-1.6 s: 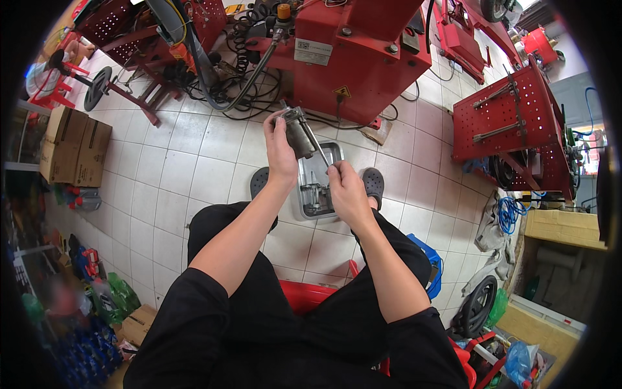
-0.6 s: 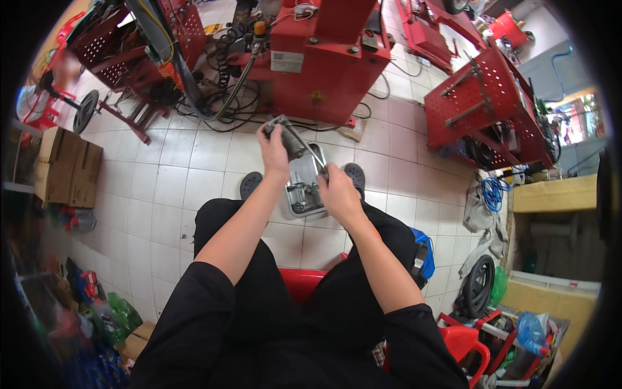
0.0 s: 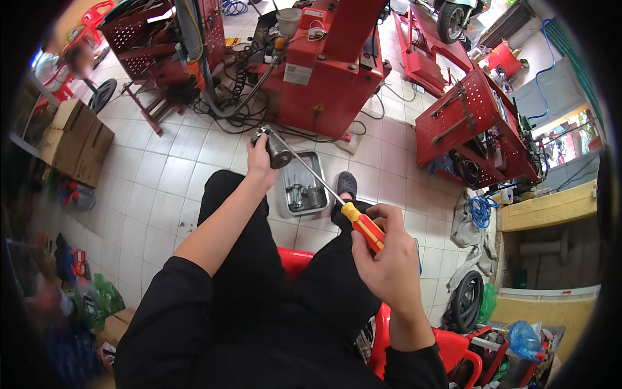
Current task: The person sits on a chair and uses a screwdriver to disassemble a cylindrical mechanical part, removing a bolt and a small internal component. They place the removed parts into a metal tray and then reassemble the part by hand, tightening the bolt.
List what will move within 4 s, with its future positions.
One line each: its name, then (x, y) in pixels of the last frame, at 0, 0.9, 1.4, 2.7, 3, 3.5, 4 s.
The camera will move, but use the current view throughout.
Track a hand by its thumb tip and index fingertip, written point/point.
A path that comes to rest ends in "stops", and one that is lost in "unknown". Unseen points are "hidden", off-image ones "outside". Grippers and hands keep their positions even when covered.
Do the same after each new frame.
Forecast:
cylindrical metal starter motor: (273, 148) (285, 196) (287, 196) (283, 194) stops
long screwdriver with yellow and red handle: (345, 205) (291, 309) (297, 305) (314, 293) (325, 284) (314, 291) (316, 281)
left hand: (261, 135)/(265, 134) (273, 179)/(290, 185) (275, 179)/(291, 184) (273, 178)/(274, 180) stops
right hand: (354, 234)/(372, 214) (303, 333)/(295, 334) (296, 319)/(308, 322) (314, 306)/(331, 302) (329, 297)/(353, 307) (310, 305)/(338, 303) (320, 301)/(344, 299)

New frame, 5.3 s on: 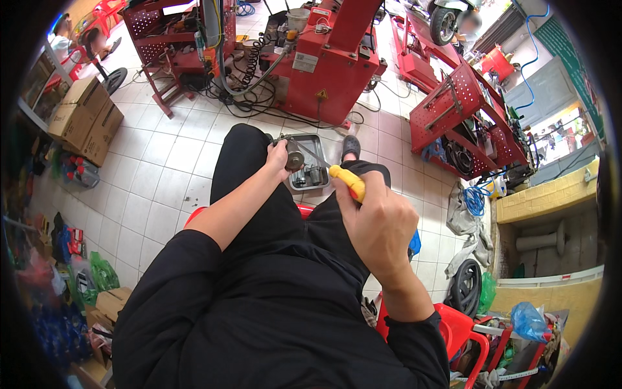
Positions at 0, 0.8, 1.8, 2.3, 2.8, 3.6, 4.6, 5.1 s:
cylindrical metal starter motor: (293, 156) (267, 116) (277, 122) (278, 121) (279, 132) (301, 146) (304, 160) (308, 159)
long screwdriver with yellow and red handle: (336, 172) (334, 194) (310, 204) (310, 206) (314, 175) (340, 151) (343, 166) (340, 168)
left hand: (285, 139)/(283, 141) (258, 105)/(256, 104) (278, 108)/(267, 108) (263, 105)/(275, 107) (271, 114)/(277, 119) (293, 138)/(313, 146) (296, 144)/(312, 147) (298, 141)/(315, 151)
right hand: (339, 187)/(364, 191) (336, 214)/(348, 211) (304, 204)/(311, 208) (302, 205)/(307, 209) (313, 206)/(323, 167) (331, 171)/(324, 144) (339, 181)/(357, 164) (336, 197)/(334, 177)

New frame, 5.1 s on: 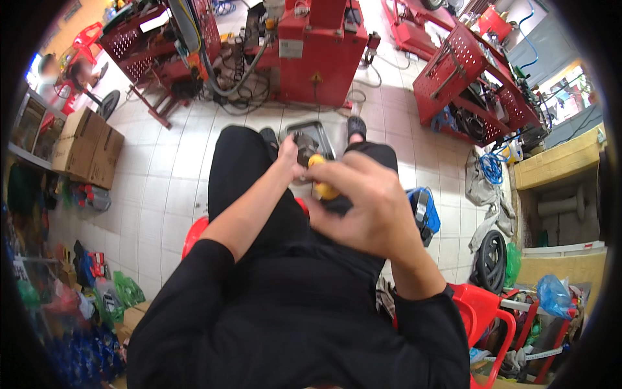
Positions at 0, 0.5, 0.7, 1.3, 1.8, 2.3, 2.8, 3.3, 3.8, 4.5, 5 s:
long screwdriver with yellow and red handle: (318, 163) (316, 181) (320, 166) (318, 164) (316, 163) (313, 178) (315, 169) (317, 160) (311, 183) (306, 166) (314, 162)
right hand: (320, 196)/(310, 176) (307, 190)/(312, 167) (305, 191)/(307, 174) (310, 191)/(304, 166) (303, 185)/(312, 165) (303, 186)/(311, 164) (306, 202)/(298, 171) (301, 185)/(311, 167) (301, 184)/(315, 164) (301, 197)/(298, 174) (305, 189)/(314, 170)

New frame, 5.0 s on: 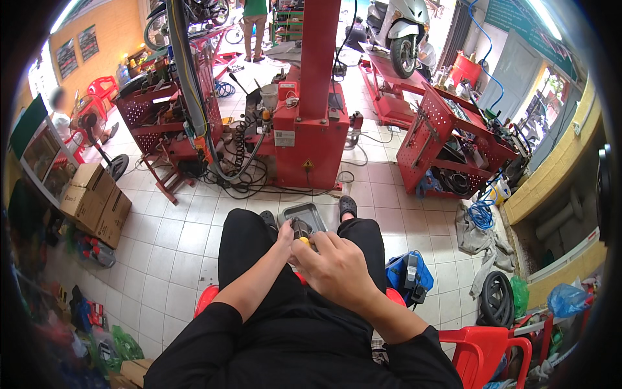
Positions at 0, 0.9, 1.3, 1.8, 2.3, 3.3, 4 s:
right hand: (298, 261)/(303, 246) (296, 265)/(292, 244) (291, 268)/(287, 249) (292, 265)/(296, 251) (295, 259)/(305, 246) (293, 262)/(309, 250) (294, 280)/(279, 263)

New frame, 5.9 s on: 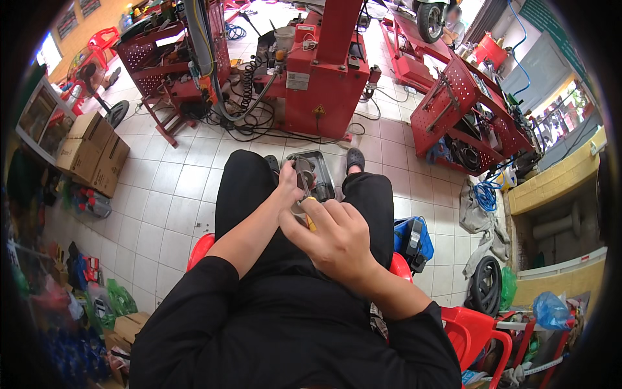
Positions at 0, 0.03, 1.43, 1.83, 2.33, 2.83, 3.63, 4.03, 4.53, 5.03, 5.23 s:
long screwdriver with yellow and red handle: (309, 207) (310, 204) (319, 195) (314, 196) (312, 197) (316, 194) (312, 194) (308, 194) (306, 200) (305, 200) (331, 202)
right hand: (297, 228)/(291, 211) (300, 227)/(293, 210) (316, 215)/(320, 203) (319, 221)/(319, 208) (320, 226)/(316, 211) (325, 222)/(322, 211) (320, 218)/(321, 209) (316, 233)/(313, 225) (313, 227)/(314, 221) (310, 228)/(312, 216) (339, 225)/(344, 210)

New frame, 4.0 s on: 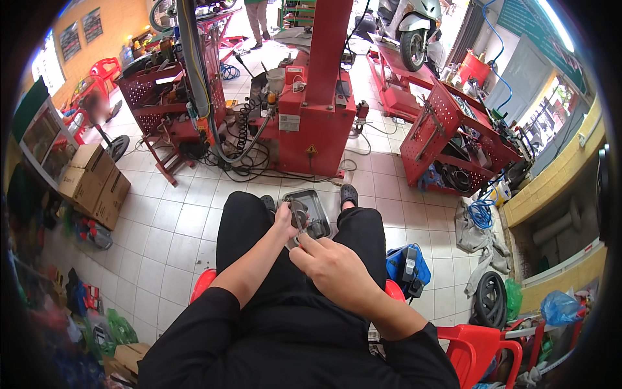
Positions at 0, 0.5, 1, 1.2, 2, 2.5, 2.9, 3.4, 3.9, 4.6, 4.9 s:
cylindrical metal starter motor: (297, 213) (297, 214) (295, 211) (293, 209) (305, 201) (306, 202) (314, 208) (315, 210) (315, 209) (319, 215) (320, 219)
long screwdriver with yellow and red handle: (300, 230) (299, 236) (297, 236) (319, 236) (367, 208) (371, 209) (399, 205) (395, 204) (398, 203) (400, 195) (399, 188)
left hand: (290, 202)/(302, 205) (290, 202)/(301, 205) (284, 200)/(297, 200) (282, 198)/(298, 197) (315, 212)/(296, 189) (317, 213)/(298, 184) (322, 221)/(314, 189) (324, 223)/(318, 198) (322, 221)/(317, 195) (324, 229)/(322, 202) (325, 236)/(324, 206)
right hand: (309, 264)/(305, 258) (306, 259)/(307, 254) (303, 260)/(304, 249) (327, 255)/(331, 243) (377, 206)/(399, 195) (384, 207)/(407, 198) (418, 198)/(447, 185) (416, 194)/(440, 182) (420, 192)/(444, 182) (417, 175)/(437, 166) (412, 169)/(424, 155)

